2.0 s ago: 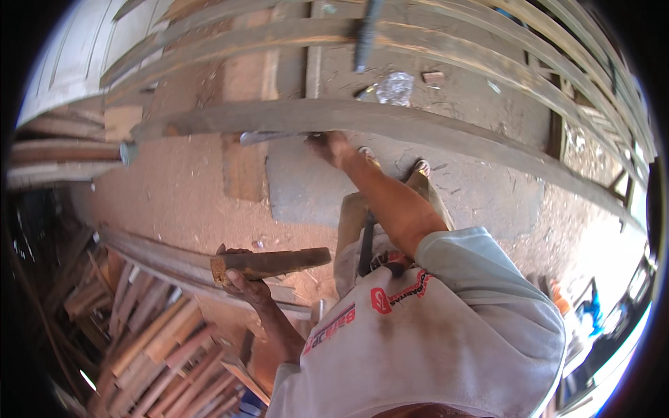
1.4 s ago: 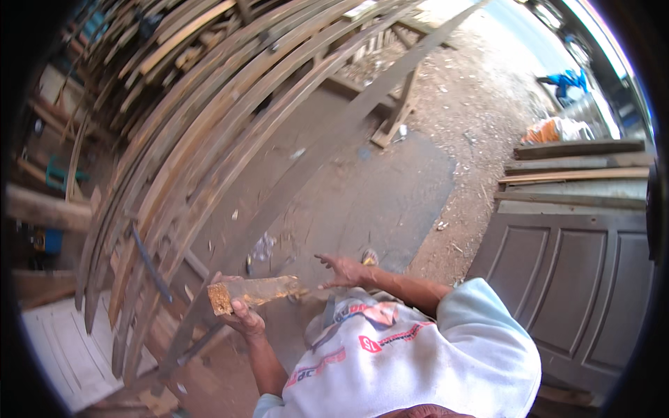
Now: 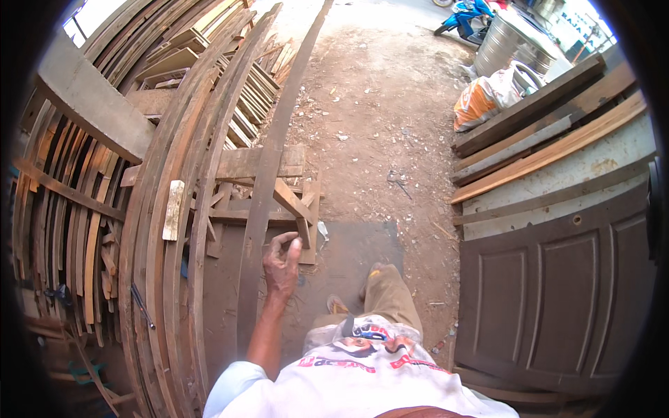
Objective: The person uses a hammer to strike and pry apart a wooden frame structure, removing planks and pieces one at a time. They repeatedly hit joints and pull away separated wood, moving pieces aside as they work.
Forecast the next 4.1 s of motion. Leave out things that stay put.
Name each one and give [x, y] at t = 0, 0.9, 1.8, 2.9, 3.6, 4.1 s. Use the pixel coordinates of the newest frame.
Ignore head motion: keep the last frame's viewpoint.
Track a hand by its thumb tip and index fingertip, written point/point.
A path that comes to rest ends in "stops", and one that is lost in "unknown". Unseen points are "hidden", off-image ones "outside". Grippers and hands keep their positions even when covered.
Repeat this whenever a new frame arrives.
short wooden block: [416, 279] [432, 199] hidden hidden [371, 11] hidden
long gray-brown wooden beam: [261, 193] [261, 193] [261, 193] outside outside outside
left hand: [297, 244]/[294, 237] [365, 116]/[358, 111] [329, 6]/[323, 7] outside outside outside
right hand: [419, 338]/[425, 340] [439, 217]/[446, 223] [418, 106]/[426, 113] [402, 36]/[406, 39] [376, 11]/[379, 12] [353, 9]/[354, 10]

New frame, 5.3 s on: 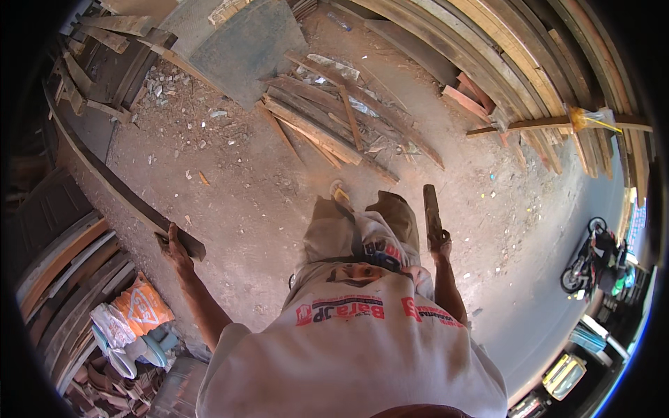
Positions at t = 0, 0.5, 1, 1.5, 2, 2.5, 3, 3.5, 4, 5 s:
short wooden block: [433, 219] [433, 208] [434, 196] [434, 183] hidden hidden hidden hidden hidden hidden
long gray-brown wooden beam: [104, 176] [101, 182] [100, 170] [100, 153] [98, 151] [105, 142] [107, 147] [89, 162] [98, 141] [94, 185]
left hand: [172, 227]/[164, 221] [149, 221]/[141, 219] [136, 195]/[136, 196] [129, 175]/[131, 175] [126, 175]/[131, 174] [149, 157]/[145, 166] [157, 164]/[147, 179] [124, 191]/[123, 199] [173, 173]/[161, 182] [195, 250]/[181, 246]
right hand: [426, 235]/[440, 230] [426, 220]/[432, 221] [436, 188]/[438, 193] [437, 196]/[445, 194] [406, 113]/[417, 100] [423, 223]/[425, 225] [418, 215]/[421, 214] [398, 178]/[400, 182] [396, 243]/[399, 248] [188, 226]/[196, 211]

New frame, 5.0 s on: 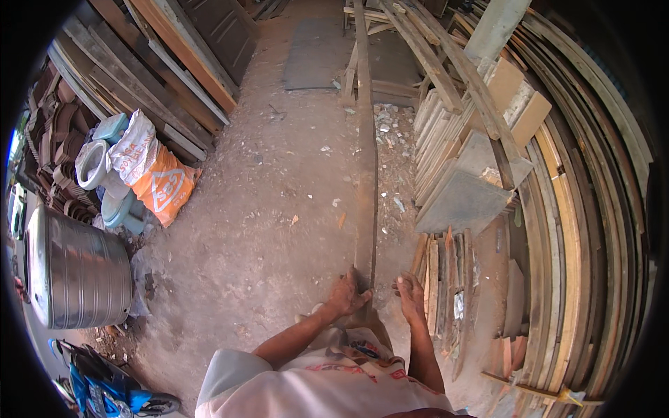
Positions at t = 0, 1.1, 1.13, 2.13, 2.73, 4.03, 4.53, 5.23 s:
long gray-brown wooden beam: [366, 131] [379, 115] [378, 109] [434, 134] [434, 134] [434, 134] [434, 134] outside
left hand: [371, 293]/[349, 268] [279, 205]/[278, 197] [276, 201]/[275, 193] [237, 202]/[235, 207] [255, 79]/[254, 81] [300, 19]/[299, 22] [287, 30]/[285, 32] [294, 17]/[293, 20]
right hand: [399, 281]/[402, 274] [394, 285]/[401, 288] [398, 285]/[406, 286] [309, 75]/[319, 73] [310, 40]/[319, 42] [318, 2]/[323, 4] outside outside

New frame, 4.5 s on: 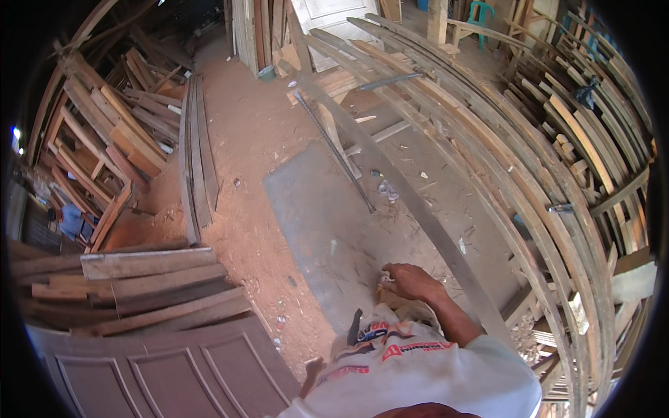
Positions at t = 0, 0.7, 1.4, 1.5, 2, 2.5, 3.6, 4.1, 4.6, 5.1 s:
long gray-brown wooden beam: [418, 207] [363, 139] [319, 96] [319, 96] [319, 96] [329, 102] [342, 111] [342, 113] [345, 107] [365, 110]
claw hammer with black grip: [391, 80] [391, 80] [392, 81] [399, 83] [359, 43] [294, 68] [282, 39] [286, 41] [292, 25] [272, 99]
left hand: [322, 354]/[323, 357] [279, 270]/[282, 277] [242, 192]/[241, 191] [244, 193]/[244, 193] [260, 88]/[261, 86] [278, 73]/[289, 69] [301, 80]/[308, 69] [301, 78]/[307, 68] [302, 74]/[305, 64] [317, 74]/[320, 63]
right hand: [384, 285]/[388, 270] [340, 125]/[349, 116] [390, 88]/[388, 95] [397, 91]/[393, 97] [347, 66]/[354, 74] [291, 86]/[290, 91] [276, 55]/[283, 58] [285, 48]/[292, 49] [286, 31]/[293, 30] [261, 116]/[254, 125]

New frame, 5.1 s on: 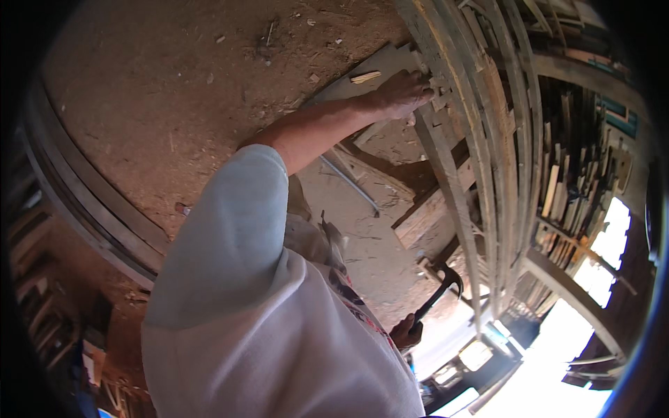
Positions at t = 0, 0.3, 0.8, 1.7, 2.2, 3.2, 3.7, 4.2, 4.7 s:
long gray-brown wooden beam: [450, 188] [449, 201] [454, 217] [439, 211] [436, 210] [437, 209] [442, 216] [438, 202] [436, 206]
claw hammer with black grip: [431, 301] [348, 284] [345, 251] [373, 165] [392, 161] [409, 183] [439, 195] [525, 348] [571, 336]
left hand: [412, 117]/[424, 92] [396, 120]/[416, 93] [389, 117]/[409, 97] [394, 121]/[406, 101] [386, 122]/[403, 110] [392, 128]/[413, 111] [393, 128]/[413, 111] [392, 125]/[410, 108] [391, 125]/[407, 105]
right hand: [411, 313]/[404, 322] [329, 300]/[323, 308] [320, 270]/[324, 275] [380, 188]/[391, 197] [380, 191]/[387, 204] [407, 189]/[395, 208] [439, 207]/[427, 214] [510, 308]/[493, 282] [567, 357]/[566, 314]

